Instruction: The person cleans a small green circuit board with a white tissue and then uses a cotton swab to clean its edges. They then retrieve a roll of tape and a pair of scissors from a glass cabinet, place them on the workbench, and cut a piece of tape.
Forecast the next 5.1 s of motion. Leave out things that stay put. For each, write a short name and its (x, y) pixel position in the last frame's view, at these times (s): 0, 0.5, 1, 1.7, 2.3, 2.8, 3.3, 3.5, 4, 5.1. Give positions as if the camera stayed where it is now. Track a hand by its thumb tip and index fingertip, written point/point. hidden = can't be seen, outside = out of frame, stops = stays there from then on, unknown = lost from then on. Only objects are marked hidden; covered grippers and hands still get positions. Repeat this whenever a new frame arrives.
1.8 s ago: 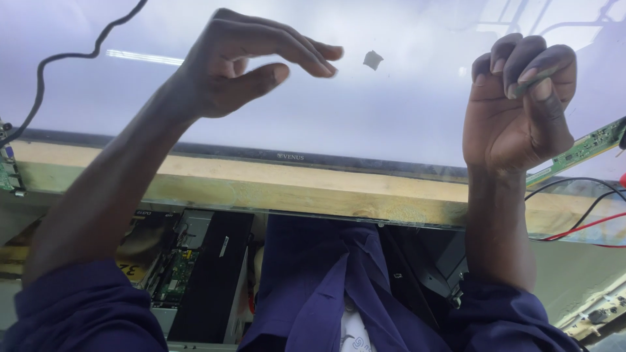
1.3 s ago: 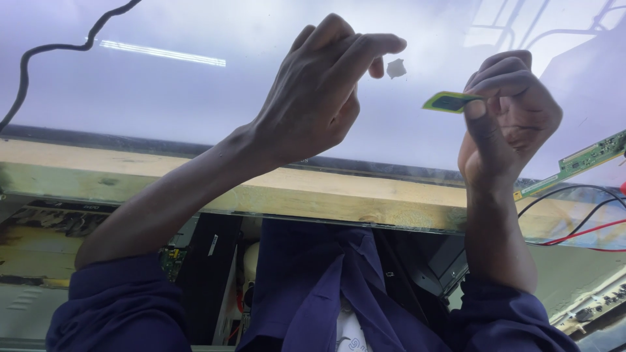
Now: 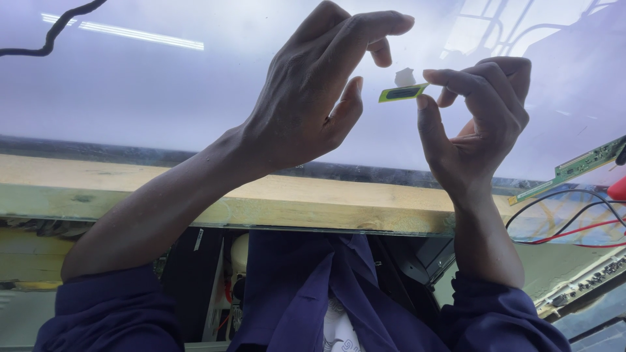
small green flexible circuit board: (403, 93) (402, 96) (395, 112) (372, 81) (372, 77) (372, 72) (366, 70) (362, 73) (369, 74) (370, 75)
small cotton wad: (405, 77) (405, 77) (405, 77) (413, 73) (404, 96) outside outside outside outside (378, 79)
left hand: (341, 84)/(400, 27) (341, 84)/(400, 26) (408, 119)/(390, 98) (358, 73)/(335, 88) (359, 69)/(338, 86) (355, 58)/(348, 87) (348, 68)/(338, 85) (340, 68)/(325, 98) (350, 74)/(327, 96) (351, 72)/(331, 94)
right hand: (427, 87)/(426, 77) (430, 88)/(430, 79) (422, 110)/(421, 115) (411, 68)/(416, 81) (410, 90)/(416, 100) outside outside outside outside (394, 80)/(390, 100)

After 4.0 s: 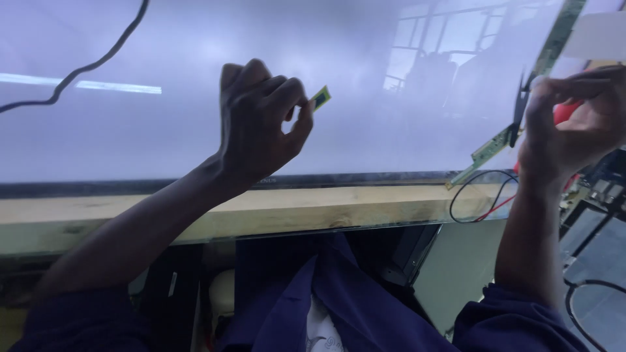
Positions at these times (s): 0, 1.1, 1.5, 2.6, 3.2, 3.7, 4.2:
small green flexible circuit board: (319, 100) (319, 100) (315, 88) (202, 6) (294, 67) (317, 92) (318, 94)
small cotton wad: (537, 84) (318, 97) (362, 90) (296, 111) (326, 87) (299, 96) (306, 96)
left hand: (305, 101)/(290, 118) (305, 99)/(292, 116) (296, 89)/(285, 110) outside/(158, 26) (276, 66)/(260, 90) (304, 91)/(289, 118) (303, 93)/(289, 118)
right hand: (547, 86)/(547, 94) (338, 102)/(337, 116) (366, 96)/(372, 104) (304, 121)/(310, 122) (346, 89)/(352, 96) (314, 110)/(321, 126) (325, 114)/(329, 128)

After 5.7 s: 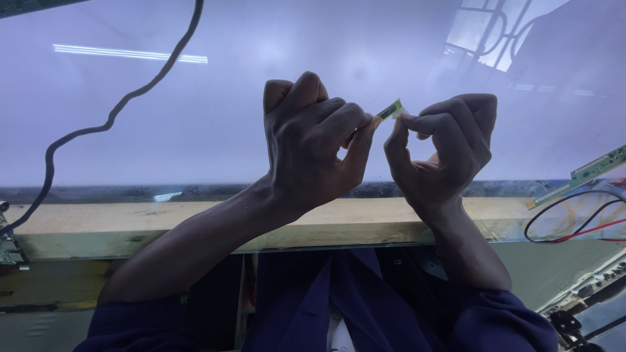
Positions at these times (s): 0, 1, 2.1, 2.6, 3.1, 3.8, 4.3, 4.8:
small green flexible circuit board: (387, 111) (384, 113) outside outside outside outside outside outside
small cotton wad: (400, 113) (434, 119) outside outside hidden hidden hidden hidden
white tissue: hidden hidden hidden hidden hidden (368, 255) outside (443, 339)
left hand: (375, 112)/(349, 143) (369, 112)/(345, 145) outside outside outside/(410, 349) outside outside outside
right hand: (407, 111)/(409, 133) (435, 115)/(439, 133) (367, 172)/(367, 165) (387, 175)/(387, 173) outside (373, 262)/(379, 263) outside (431, 345)/(450, 330)

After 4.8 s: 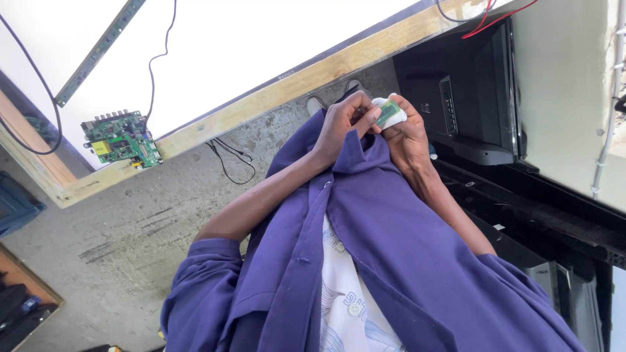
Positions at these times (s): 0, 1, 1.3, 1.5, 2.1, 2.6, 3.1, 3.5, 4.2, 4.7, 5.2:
small green flexible circuit board: (386, 112) (371, 90) (367, 89) (369, 92) (377, 103) (374, 112) (361, 90) (368, 93) (363, 94) (365, 95) (370, 98)
white tissue: (391, 112) (377, 100) (375, 101) (372, 110) (372, 118) (383, 116) (365, 115) (367, 114) (367, 111) (369, 113) (374, 106)
left hand: (379, 111)/(377, 117) (366, 95)/(359, 104) (357, 94)/(353, 101) (360, 95)/(356, 103) (370, 105)/(366, 108) (367, 113)/(363, 116) (353, 96)/(349, 102) (359, 98)/(355, 107) (357, 98)/(354, 107) (359, 99)/(355, 107) (364, 100)/(361, 107)
right hand: (387, 123)/(391, 102) (370, 101)/(380, 105) (369, 105)/(381, 109) (367, 110)/(382, 110) (362, 117)/(379, 110) (371, 108)/(377, 106) (362, 111)/(374, 109) (359, 111)/(376, 106) (362, 112)/(379, 106) (361, 110)/(380, 105) (364, 108)/(384, 102)

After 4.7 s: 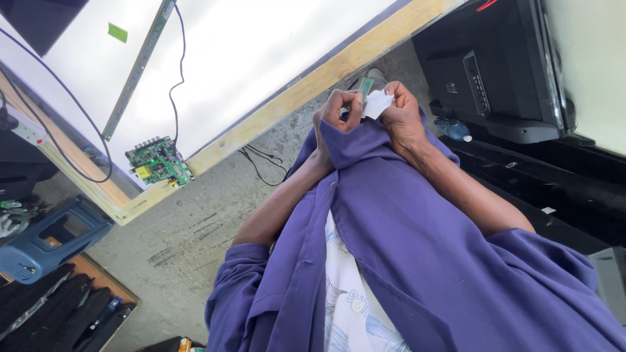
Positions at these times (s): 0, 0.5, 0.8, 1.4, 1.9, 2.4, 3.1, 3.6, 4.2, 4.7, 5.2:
small green flexible circuit board: (365, 88) (372, 91) (372, 91) (370, 91) (365, 89) (295, 11) outside stops
white tissue: (378, 104) (383, 96) (383, 95) (384, 93) (383, 93) hidden hidden hidden hidden hidden hidden
left hand: (359, 94)/(357, 101) (365, 93)/(363, 101) (365, 93)/(365, 101) (364, 95)/(363, 101) (357, 92)/(358, 100) (288, 11)/(286, 14) outside outside outside outside outside
right hand: (369, 102)/(388, 94) (371, 99)/(392, 90) (374, 96)/(394, 89) (376, 95)/(395, 86) (377, 94)/(396, 87) (421, 80)/(420, 67) outside outside outside outside outside

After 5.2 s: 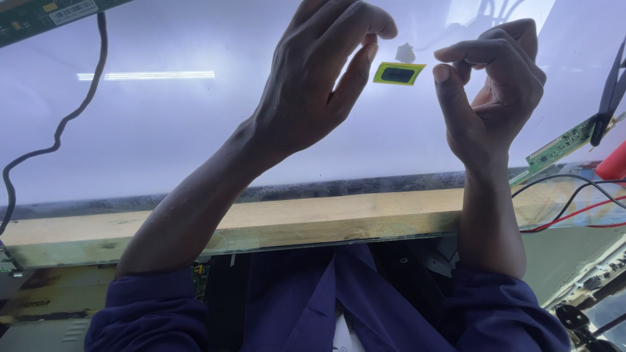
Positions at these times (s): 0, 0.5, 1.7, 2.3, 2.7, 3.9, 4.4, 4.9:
left hand: (367, 35)/(384, 42) (318, 51)/outside (285, 285)/(281, 250) (314, 272)/(312, 253) (278, 313)/(276, 292) outside outside outside
right hand: (443, 60)/(439, 60) (500, 51)/(460, 57) (409, 224)/(393, 233) (320, 277)/(327, 275) (232, 299)/(245, 291) outside unknown

